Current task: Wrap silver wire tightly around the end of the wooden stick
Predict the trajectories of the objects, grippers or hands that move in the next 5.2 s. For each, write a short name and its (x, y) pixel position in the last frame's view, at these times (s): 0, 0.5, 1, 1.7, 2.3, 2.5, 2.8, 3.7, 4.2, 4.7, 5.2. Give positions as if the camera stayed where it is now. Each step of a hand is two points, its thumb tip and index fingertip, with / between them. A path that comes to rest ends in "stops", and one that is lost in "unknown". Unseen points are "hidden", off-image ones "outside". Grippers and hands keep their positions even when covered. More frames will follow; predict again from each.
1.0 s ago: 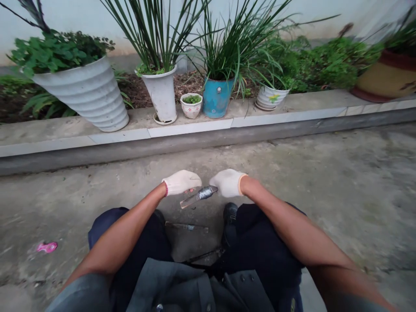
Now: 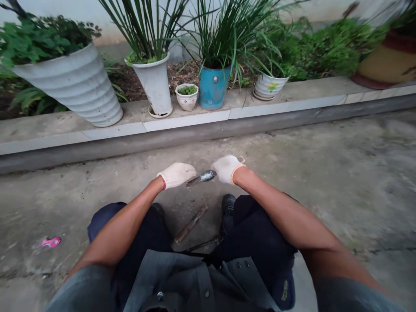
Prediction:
wooden stick with thick silver wire coil: (212, 174) (211, 146) (214, 167) (213, 143) (208, 169) (207, 157) (211, 146) (213, 143) (218, 152) (206, 164) (203, 144)
thin wooden stick with a little wire: (191, 224) (193, 225) (205, 219) (208, 218) (204, 220) (205, 220) (206, 218) (208, 212) (212, 206) (200, 208) (195, 211)
left hand: (196, 175)/(191, 180) (201, 168)/(202, 175) (197, 172)/(193, 179) (203, 172)/(204, 177) (198, 167)/(195, 174) (201, 165)/(201, 173) (204, 170)/(207, 172) (199, 161)/(203, 170) (201, 173)/(203, 176) (190, 160)/(190, 167) (192, 163)/(190, 171)
right hand: (219, 176)/(218, 175) (213, 156)/(217, 156) (221, 165)/(220, 166) (217, 149)/(219, 149) (216, 171)/(216, 172) (209, 166)/(213, 166) (216, 152)/(217, 153) (212, 154)/(215, 153) (224, 156)/(224, 154) (212, 165)/(210, 166) (210, 146)/(210, 147)

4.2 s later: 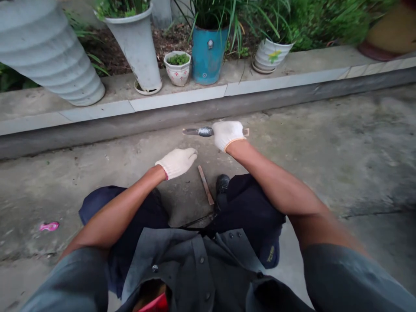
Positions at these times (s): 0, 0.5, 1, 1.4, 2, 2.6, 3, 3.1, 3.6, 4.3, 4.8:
wooden stick with thick silver wire coil: (212, 132) (198, 144) (195, 123) (195, 141) (179, 116) (194, 157) (185, 127) (188, 132) (187, 160) (202, 145) (198, 131)
thin wooden stick with a little wire: (205, 185) (196, 187) (193, 189) (190, 186) (192, 196) (191, 195) (195, 186) (194, 187) (189, 181) (191, 160) (187, 158)
left hand: (194, 154)/(196, 157) (181, 141)/(182, 148) (184, 144)/(183, 152) (175, 147)/(171, 152) (175, 144)/(174, 151) (182, 156)/(174, 163) (190, 153)/(185, 161) (189, 155)/(186, 164) (174, 159)/(172, 165) (188, 151)/(185, 159) (184, 137)/(183, 143)
right hand: (217, 135)/(218, 133) (205, 145)/(203, 146) (203, 126)/(203, 127) (202, 139)/(200, 142) (180, 137)/(186, 135) (198, 161)/(197, 153) (188, 145)/(191, 137) (190, 143)/(192, 135) (194, 166)/(194, 162) (209, 144)/(208, 145) (199, 143)/(203, 139)

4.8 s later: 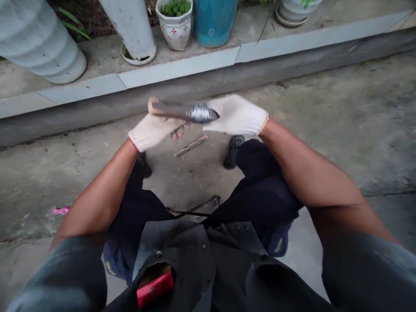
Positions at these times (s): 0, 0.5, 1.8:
wooden stick with thick silver wire coil: (203, 114) (209, 91) (214, 127)
thin wooden stick with a little wire: (190, 146) (187, 137) (188, 139)
left hand: (187, 121)/(185, 129) (182, 119)/(186, 125) (190, 131)/(186, 142)
right hand: (204, 128)/(209, 123) (213, 102)/(215, 99) (224, 127)/(224, 128)

